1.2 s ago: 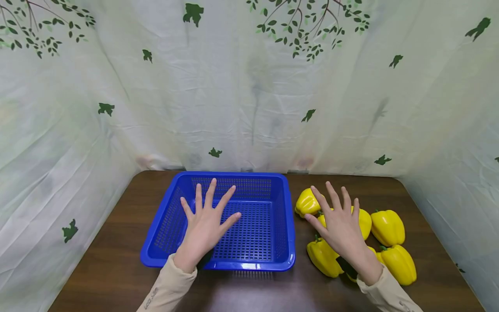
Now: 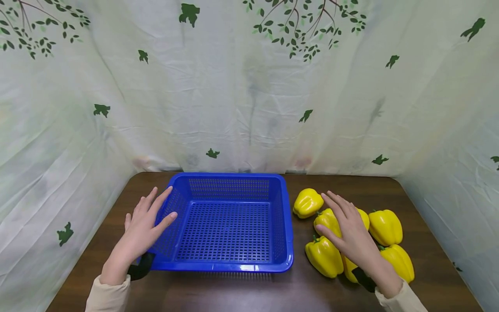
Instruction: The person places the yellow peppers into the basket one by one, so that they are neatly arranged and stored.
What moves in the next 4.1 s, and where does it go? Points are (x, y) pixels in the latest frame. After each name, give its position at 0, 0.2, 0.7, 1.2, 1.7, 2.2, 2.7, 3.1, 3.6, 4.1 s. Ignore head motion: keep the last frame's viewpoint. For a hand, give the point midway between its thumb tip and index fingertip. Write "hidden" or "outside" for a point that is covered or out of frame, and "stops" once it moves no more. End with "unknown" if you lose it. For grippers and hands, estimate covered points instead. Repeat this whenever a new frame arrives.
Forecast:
left hand: (167, 200) (158, 199) (143, 206) (145, 211) (150, 215) (148, 215) (151, 217) (151, 217) (150, 220) (152, 213)
right hand: (312, 210) (315, 213) (318, 226) (322, 235) (325, 251) (325, 254) stops

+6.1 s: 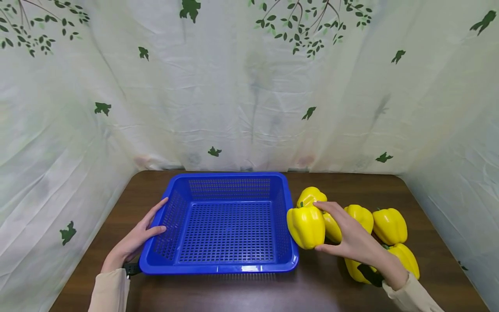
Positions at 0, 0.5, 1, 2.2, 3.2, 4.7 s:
yellow bell pepper: (306, 227) (282, 218) (261, 213) (233, 192) (203, 190) (195, 201)
right hand: (307, 226) (283, 217) (260, 211) (232, 190) (200, 188) (189, 198)

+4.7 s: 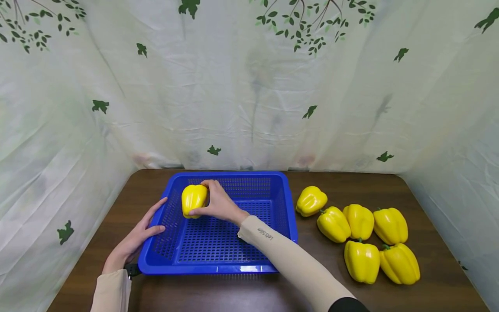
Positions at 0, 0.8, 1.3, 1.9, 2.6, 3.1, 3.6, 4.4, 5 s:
yellow bell pepper: (194, 201) (193, 206) (193, 206) (192, 211) stops
right hand: (188, 197) (188, 204) (186, 204) (186, 200) (192, 189) (198, 182) (211, 175) (245, 169) (269, 172)

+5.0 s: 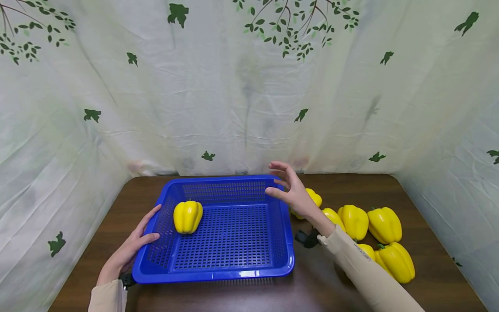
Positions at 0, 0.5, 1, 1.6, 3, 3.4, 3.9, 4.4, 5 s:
right hand: (262, 176) (278, 182) (288, 188) (297, 192) (299, 199) (294, 201) (293, 205) (293, 203) (295, 197)

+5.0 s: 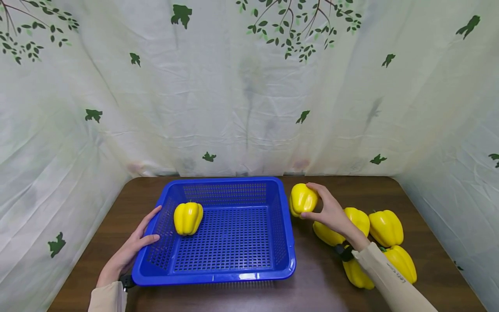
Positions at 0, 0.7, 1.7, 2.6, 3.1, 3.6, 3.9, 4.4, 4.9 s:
yellow bell pepper: (303, 200) (303, 197) (290, 192) (253, 189) (224, 192) (212, 198) (207, 202) (209, 206) (211, 211)
right hand: (296, 199) (296, 195) (283, 191) (246, 190) (217, 192) (204, 197) (200, 201) (202, 205) (203, 210)

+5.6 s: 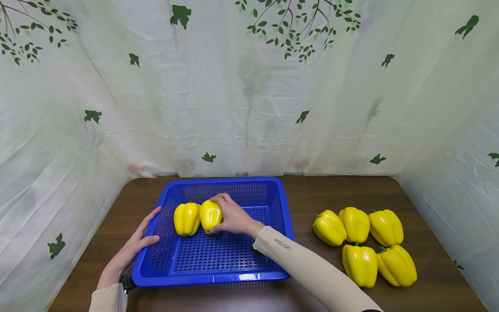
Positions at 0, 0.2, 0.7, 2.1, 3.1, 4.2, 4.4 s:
right hand: (202, 215) (203, 215) (204, 214) (210, 193) (248, 190) (303, 206) (313, 217)

